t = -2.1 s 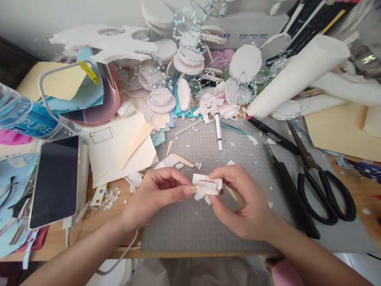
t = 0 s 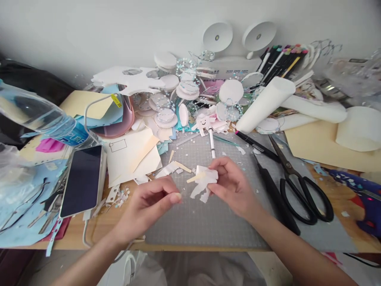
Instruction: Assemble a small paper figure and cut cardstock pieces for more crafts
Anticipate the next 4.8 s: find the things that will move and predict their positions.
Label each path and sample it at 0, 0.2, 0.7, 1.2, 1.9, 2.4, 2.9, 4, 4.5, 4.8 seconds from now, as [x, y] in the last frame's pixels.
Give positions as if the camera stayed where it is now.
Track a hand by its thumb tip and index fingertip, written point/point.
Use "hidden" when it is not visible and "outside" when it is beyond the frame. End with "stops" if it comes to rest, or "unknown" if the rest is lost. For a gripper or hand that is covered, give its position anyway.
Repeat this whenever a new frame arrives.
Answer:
small white paper figure: [204, 180] [207, 184] [205, 206] [193, 213] stops
short cream cardstock strip: [193, 180] [196, 179] [191, 205] [180, 211] stops
left hand: [178, 195]/[176, 208] [157, 211]/[158, 222] [132, 186]/[132, 187] [142, 203]/[145, 189] [68, 222]/[125, 196] [140, 216]/[195, 212] [161, 197]/[207, 196] [161, 193]/[197, 176] [164, 203]/[203, 189] [167, 243]/[175, 221]
right hand: [208, 184]/[211, 172] [210, 186]/[213, 173] [208, 206]/[210, 189] [201, 215]/[195, 204] [225, 198]/[222, 200] [189, 244]/[205, 207] [212, 248]/[190, 231] outside/[162, 275] [196, 251]/[186, 264] [234, 219]/[237, 212]

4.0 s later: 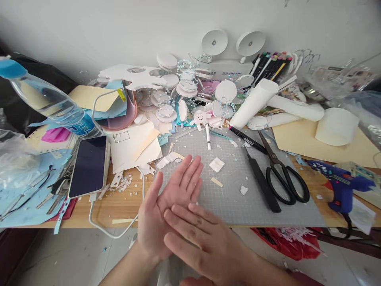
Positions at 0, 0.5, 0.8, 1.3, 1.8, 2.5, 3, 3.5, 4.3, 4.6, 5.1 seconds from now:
small white paper figure: [191, 191] [191, 191] [191, 191] [191, 191] [191, 191] [191, 191] [191, 191] [191, 191] [195, 194] stops
short cream cardstock strip: [217, 182] [217, 182] [217, 182] [217, 182] [217, 182] [217, 182] [217, 182] [214, 181] [213, 185] [218, 192] [207, 195]
left hand: [163, 170]/[194, 156] [166, 179]/[199, 169] [169, 205]/[176, 184] [196, 214]/[206, 208] [194, 220]/[199, 224] [124, 207]/[123, 209] unknown
right hand: [176, 281]/[164, 232] [192, 213]/[184, 217] [223, 190]/[226, 186] [200, 207]/[205, 204] [218, 218]/[215, 203] [284, 203]/[275, 217] [224, 187]/[222, 181] [217, 183]/[218, 187] [216, 184]/[216, 190] [219, 191]/[222, 198] [207, 193]/[213, 198]

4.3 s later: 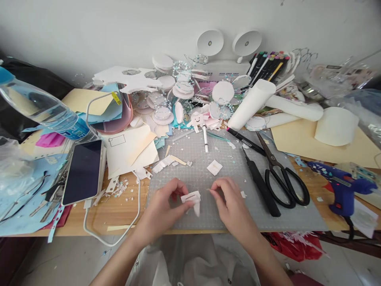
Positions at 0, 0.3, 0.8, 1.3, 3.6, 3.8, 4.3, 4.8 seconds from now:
small white paper figure: [192, 199] [194, 202] [194, 201] [202, 196] [193, 195] stops
blue hot glue gun: [342, 183] [342, 183] [342, 183] [342, 183] [338, 194] [260, 191] [252, 192] [238, 196]
short cream cardstock strip: hidden hidden [178, 203] [188, 195] [182, 193] stops
short cream cardstock strip: [210, 190] [212, 201] [202, 202] [211, 195] [202, 198] [202, 198] hidden hidden
left hand: [190, 199]/[186, 197] [193, 202]/[190, 193] [192, 206]/[193, 195] [153, 181]/[157, 181] [205, 238]/[213, 228] [212, 235]/[208, 213] [205, 222]/[208, 206] [201, 222]/[208, 210]
right hand: [213, 188]/[213, 194] [216, 198]/[218, 204] [203, 200]/[209, 204] [212, 194]/[214, 192] [270, 194]/[306, 187] [241, 197]/[254, 193] [242, 199]/[249, 196] [237, 196]/[243, 198]

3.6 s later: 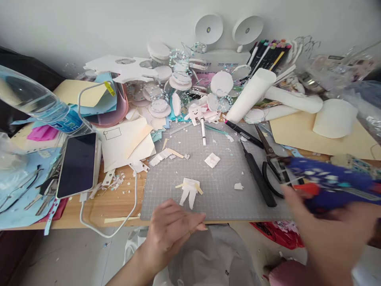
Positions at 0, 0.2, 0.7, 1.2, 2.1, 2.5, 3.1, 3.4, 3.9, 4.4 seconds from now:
blue hot glue gun: [333, 183] [255, 181] [246, 181] [233, 186] [232, 188] [302, 185] [332, 181] [332, 179] [334, 176] [333, 175]
short cream cardstock strip: [199, 190] [199, 190] hidden hidden hidden hidden hidden hidden hidden [203, 202]
left hand: [201, 228]/[208, 218] [207, 225]/[205, 204] [202, 213]/[205, 198] [198, 213]/[205, 201] [197, 213]/[205, 202] [201, 217]/[206, 204] [202, 231]/[209, 227] [192, 231]/[205, 231] [191, 231]/[202, 230] [199, 228]/[211, 225]
right hand: [267, 185]/[302, 177] [237, 188]/[251, 184] [238, 191]/[245, 187] [234, 188]/[239, 190] [232, 190]/[237, 187] [268, 183]/[294, 184] [309, 182]/[335, 193] [311, 185]/[335, 194] [328, 200]/[343, 202] [207, 210]/[198, 210]

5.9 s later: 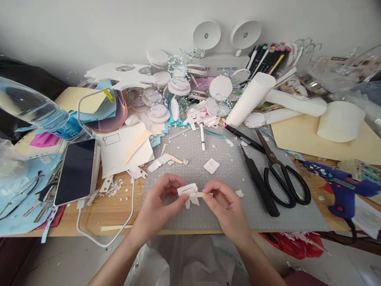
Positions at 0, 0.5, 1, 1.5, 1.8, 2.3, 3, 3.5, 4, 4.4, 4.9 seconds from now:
small white paper figure: [189, 193] [187, 197] [188, 195] [188, 197] [189, 198] [193, 196] [187, 198] [197, 197] [180, 206] [177, 204] [181, 199]
short cream cardstock strip: hidden [174, 201] [174, 197] [174, 200] [175, 201] [180, 196] [177, 198] [186, 196] [167, 213] [165, 208] [171, 194]
short cream cardstock strip: [203, 195] [195, 196] [197, 197] [199, 196] [198, 199] [198, 197] [198, 194] [211, 192] [198, 204] [191, 202] [194, 198]
left hand: [188, 194]/[184, 187] [184, 198]/[185, 187] [186, 196]/[183, 185] [185, 199]/[182, 187] [186, 202]/[183, 189] [143, 184]/[147, 188] [127, 185]/[129, 185] [104, 195]/[118, 202] [178, 212]/[166, 176] [176, 206]/[164, 177] [172, 204]/[164, 174]
right hand: [206, 192]/[206, 195] [195, 194]/[196, 197] [199, 193]/[200, 195] [199, 194]/[200, 196] [197, 194]/[197, 191] [199, 191]/[199, 195] [193, 196]/[190, 194] [204, 191]/[202, 190] [193, 206]/[196, 209] [251, 192]/[244, 200] [288, 198]/[285, 225]

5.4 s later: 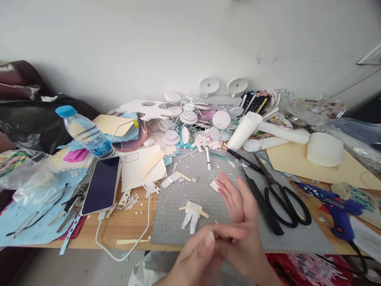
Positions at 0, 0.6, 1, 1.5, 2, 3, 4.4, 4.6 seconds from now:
small white paper figure: [192, 213] [192, 213] [192, 213] [192, 213] [192, 213] [192, 213] [198, 200] [198, 199]
short cream cardstock strip: [204, 214] [204, 214] [204, 214] [204, 214] [204, 214] [204, 214] [207, 203] [205, 201]
ragged white paper scrap: [170, 180] [170, 180] [170, 172] [204, 220] [232, 181] stops
longer cream cardstock strip: [185, 177] [185, 177] [185, 177] [185, 177] [185, 178] [207, 175] [203, 187] [203, 187]
left hand: [213, 236]/[246, 232] [164, 197]/[168, 189] [168, 177]/[168, 183] [201, 223]/[199, 237] [170, 175]/[179, 173] [197, 192]/[197, 183] [196, 199]/[195, 180] [196, 198]/[194, 181]
right hand: [211, 236]/[236, 181] [268, 211]/[259, 219] [270, 221]/[262, 217] [211, 221]/[211, 232] [245, 171]/[243, 163] [204, 173]/[205, 177] [201, 187]/[202, 186] [200, 187]/[202, 186]

